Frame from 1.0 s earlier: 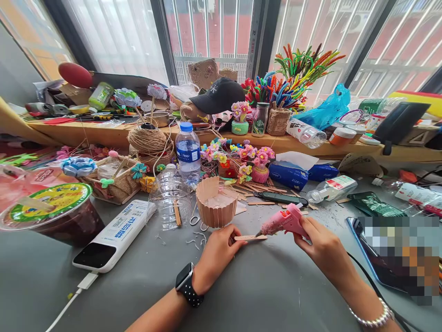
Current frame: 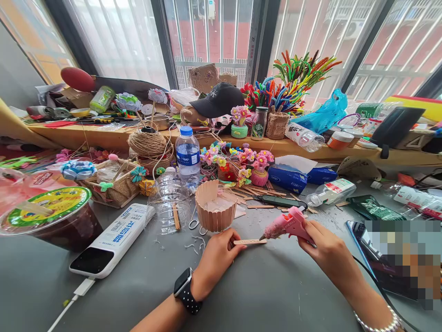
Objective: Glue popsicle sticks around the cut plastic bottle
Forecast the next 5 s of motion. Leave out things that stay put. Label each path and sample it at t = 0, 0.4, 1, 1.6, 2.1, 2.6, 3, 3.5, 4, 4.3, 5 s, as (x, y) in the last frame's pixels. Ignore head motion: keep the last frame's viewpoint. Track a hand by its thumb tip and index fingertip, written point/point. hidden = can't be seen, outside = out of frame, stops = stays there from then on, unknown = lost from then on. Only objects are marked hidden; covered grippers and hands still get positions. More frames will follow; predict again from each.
pink hot glue gun: (290, 224) (291, 222) (293, 223) (294, 223) (293, 222) (294, 223) (293, 224) (294, 224) (294, 223) (295, 223) (317, 210)
right hand: (304, 235)/(294, 219) (305, 233)/(294, 213) (307, 235)/(296, 218) (306, 234)/(300, 221) (305, 233)/(299, 220) (306, 234)/(300, 222) (307, 234)/(298, 220) (308, 234)/(300, 224) (309, 233)/(302, 223) (308, 234)/(300, 222) (312, 223)/(325, 226)

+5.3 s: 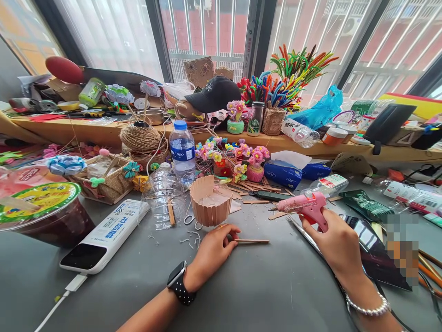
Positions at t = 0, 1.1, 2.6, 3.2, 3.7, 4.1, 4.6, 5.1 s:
pink hot glue gun: (308, 206) (285, 215) (274, 223) (273, 223) (275, 221) (281, 220) (286, 219) (297, 218)
right hand: (303, 217)/(315, 221) (286, 228)/(293, 223) (285, 233)/(282, 222) (286, 234)/(282, 223) (290, 232)/(284, 222) (292, 231)/(288, 219) (298, 229)/(295, 217) (311, 228)/(307, 216)

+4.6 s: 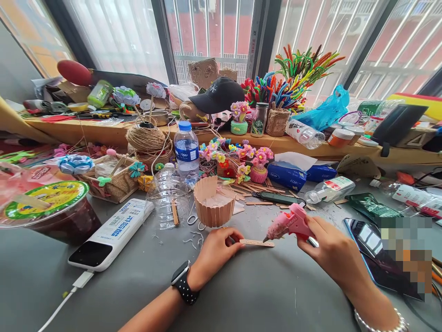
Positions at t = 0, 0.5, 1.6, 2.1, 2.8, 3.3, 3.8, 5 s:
pink hot glue gun: (291, 221) (303, 221) (304, 217) (310, 212) (296, 212) stops
wooden popsicle stick: (257, 243) (258, 243) (258, 244) (263, 248) (259, 249) (258, 246) (245, 245) (243, 243)
right hand: (303, 232)/(301, 219) (316, 231)/(312, 219) (314, 229)/(316, 217) (307, 224)/(318, 218) (296, 219)/(303, 218) (297, 217)/(309, 212) (251, 247)/(242, 241) (252, 241)/(246, 246)

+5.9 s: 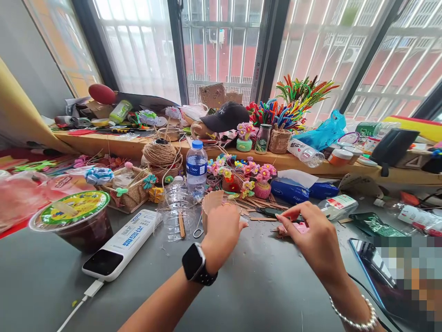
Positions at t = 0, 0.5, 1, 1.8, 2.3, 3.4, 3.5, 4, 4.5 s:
wooden popsicle stick: (275, 216) (289, 200) (291, 212) (270, 263) (277, 246) (261, 252) stops
cut plastic bottle covered with popsicle sticks: (215, 210) (233, 213) (244, 252) (244, 261) (249, 250) (248, 254) stops
left hand: (244, 223)/(235, 218) (240, 204)/(228, 208) (252, 240)/(238, 236) (261, 250)/(239, 243) (264, 240)/(250, 233) (269, 248)/(246, 232) (269, 249)/(245, 233) (269, 250)/(247, 234) (270, 249)/(250, 235)
right hand: (280, 216)/(286, 219) (299, 195)/(302, 197) (308, 195)/(310, 199) (264, 225)/(273, 232) (272, 216)/(282, 225) (261, 222)/(272, 229) (261, 222)/(272, 228) (258, 221)/(270, 228) (257, 221)/(270, 228)

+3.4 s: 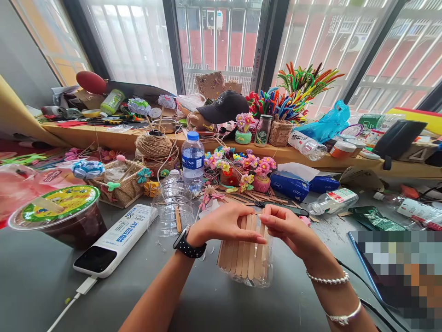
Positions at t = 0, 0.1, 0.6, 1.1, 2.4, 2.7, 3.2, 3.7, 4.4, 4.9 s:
wooden popsicle stick: (260, 249) (260, 248) (259, 250) (258, 249) (258, 250) (257, 251) (255, 252) (256, 252) (256, 255) (255, 256)
left hand: (269, 245)/(244, 228) (268, 246)/(244, 229) (268, 247)/(245, 230) (269, 246)/(249, 231) (268, 244)/(249, 232) (267, 244)/(249, 232) (266, 247)/(250, 231) (267, 248)/(252, 232) (266, 247)/(248, 232) (267, 252)/(249, 235)
right hand: (260, 217)/(271, 224) (260, 218)/(272, 224) (257, 217)/(270, 224) (256, 217)/(269, 224) (255, 218)/(268, 226) (254, 219)/(266, 226) (253, 221)/(265, 228) (260, 215)/(262, 222) (257, 223)/(254, 222) (258, 223)/(255, 224)

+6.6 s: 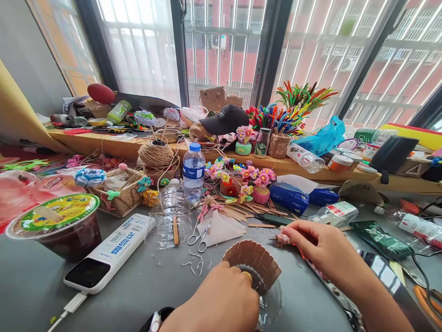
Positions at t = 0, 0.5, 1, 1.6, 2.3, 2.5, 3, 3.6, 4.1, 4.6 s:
wooden popsicle stick: (274, 277) (271, 278) (269, 279) (270, 279) (272, 279) (272, 278) (273, 280) (251, 263) stops
cut plastic bottle covered with popsicle sticks: (252, 279) (255, 280) (253, 281) (244, 297) (248, 281) (248, 280) (249, 283) (230, 279) stops
left hand: outside/(245, 318) (260, 296)/(251, 307) (256, 317)/(252, 305) (250, 252)/(239, 265) (251, 326)/outside (250, 323)/outside outside outside outside outside
right hand: (282, 230)/(282, 243) (265, 258)/(269, 268) (264, 259)/(269, 270) (256, 296)/(253, 305) (272, 255)/(277, 269) (282, 241)/(285, 254) (303, 217)/(306, 227) (300, 221)/(301, 228) (318, 226)/(322, 234) (317, 223)/(315, 215)

